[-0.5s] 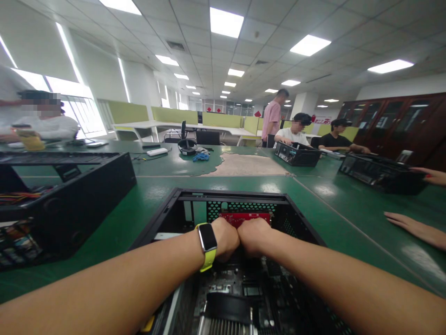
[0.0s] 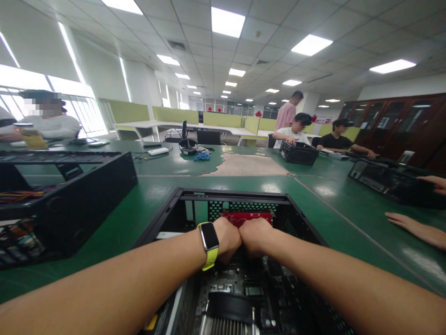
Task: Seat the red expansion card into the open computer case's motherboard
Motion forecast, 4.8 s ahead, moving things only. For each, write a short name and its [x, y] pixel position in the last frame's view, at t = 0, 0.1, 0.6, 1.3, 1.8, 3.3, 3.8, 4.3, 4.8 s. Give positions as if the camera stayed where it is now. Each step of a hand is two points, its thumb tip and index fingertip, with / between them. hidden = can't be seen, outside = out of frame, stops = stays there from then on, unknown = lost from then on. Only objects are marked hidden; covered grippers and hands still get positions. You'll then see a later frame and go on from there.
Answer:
open black computer case with red card: [233, 274] [233, 274] [233, 274] [233, 274] [233, 274] [242, 269] [249, 264] stops
left hand: [227, 263]/[229, 251] [226, 263]/[229, 251] [224, 262]/[228, 251] [220, 260]/[228, 252] [225, 268]/[226, 257] [149, 296]/[159, 239] [255, 232]/[245, 221] unknown
right hand: [251, 255]/[246, 241] [251, 255]/[246, 241] [250, 256]/[245, 242] [253, 256]/[245, 241] [250, 265]/[244, 245] unknown

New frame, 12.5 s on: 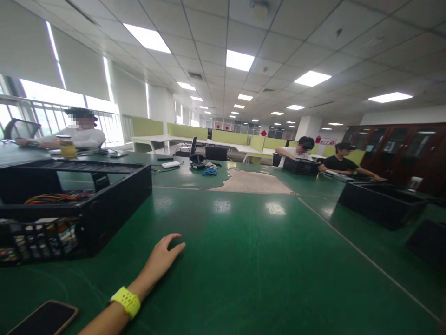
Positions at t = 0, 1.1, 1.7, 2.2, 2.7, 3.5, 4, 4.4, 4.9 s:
open black computer case with teal fan: hidden [317, 235] [315, 229] [290, 260] [260, 277] stops
CPU cooler with teal fan: hidden hidden hidden [245, 285] [245, 285] [245, 285] [245, 285] [245, 285] [266, 289]
left hand: [184, 245]/[182, 238] [205, 258]/[227, 249] [176, 240]/[206, 230] [227, 161]/[260, 163] [257, 162]/[298, 174] [247, 174]/[272, 182] [263, 192]/[266, 201] [275, 229]/[268, 233] [270, 228]/[265, 230]

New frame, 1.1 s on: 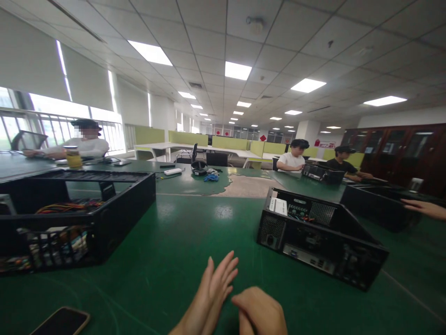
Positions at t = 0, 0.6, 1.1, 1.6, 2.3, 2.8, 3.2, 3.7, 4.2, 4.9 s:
open black computer case with teal fan: [317, 237] [316, 233] [293, 263] [263, 277] stops
CPU cooler with teal fan: hidden hidden [250, 287] [250, 287] [250, 287] [250, 287] [250, 287] [270, 291] [275, 298] [275, 298]
left hand: [211, 261]/[232, 254] [184, 245]/[212, 235] [231, 170]/[260, 170] [258, 170]/[296, 180] [248, 181]/[273, 187] [265, 197]/[267, 206] [277, 233]/[271, 237] [273, 232]/[268, 234] [269, 238]/[263, 240] [251, 255]/[253, 254]
right hand: [246, 310]/[233, 306] [307, 221]/[318, 235] [290, 270]/[301, 284] [258, 219]/[253, 241] [273, 197]/[264, 223] [249, 240]/[252, 249] unknown

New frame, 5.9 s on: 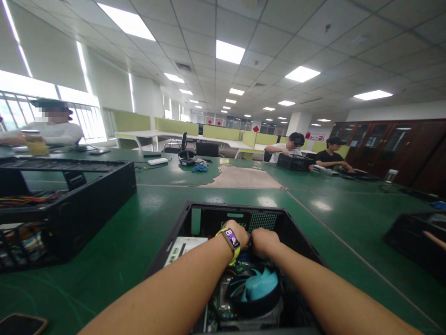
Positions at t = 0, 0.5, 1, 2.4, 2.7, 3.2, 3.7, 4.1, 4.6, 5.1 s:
left hand: [241, 245]/[241, 247] [238, 251]/[241, 247] [237, 251]/[241, 247] [238, 252]/[242, 245] [239, 248]/[240, 246] [237, 255]/[241, 246] [238, 256]/[242, 247] [237, 256]/[241, 246] [238, 253]/[241, 246] [241, 247]/[241, 247]

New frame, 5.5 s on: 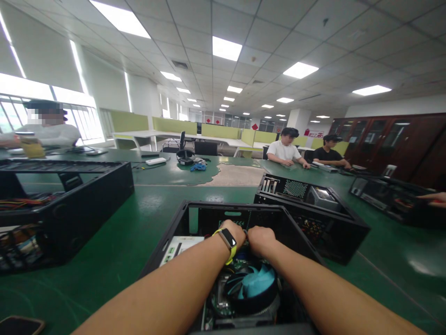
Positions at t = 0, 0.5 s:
left hand: [235, 249]/[239, 244] [244, 250]/[239, 239]

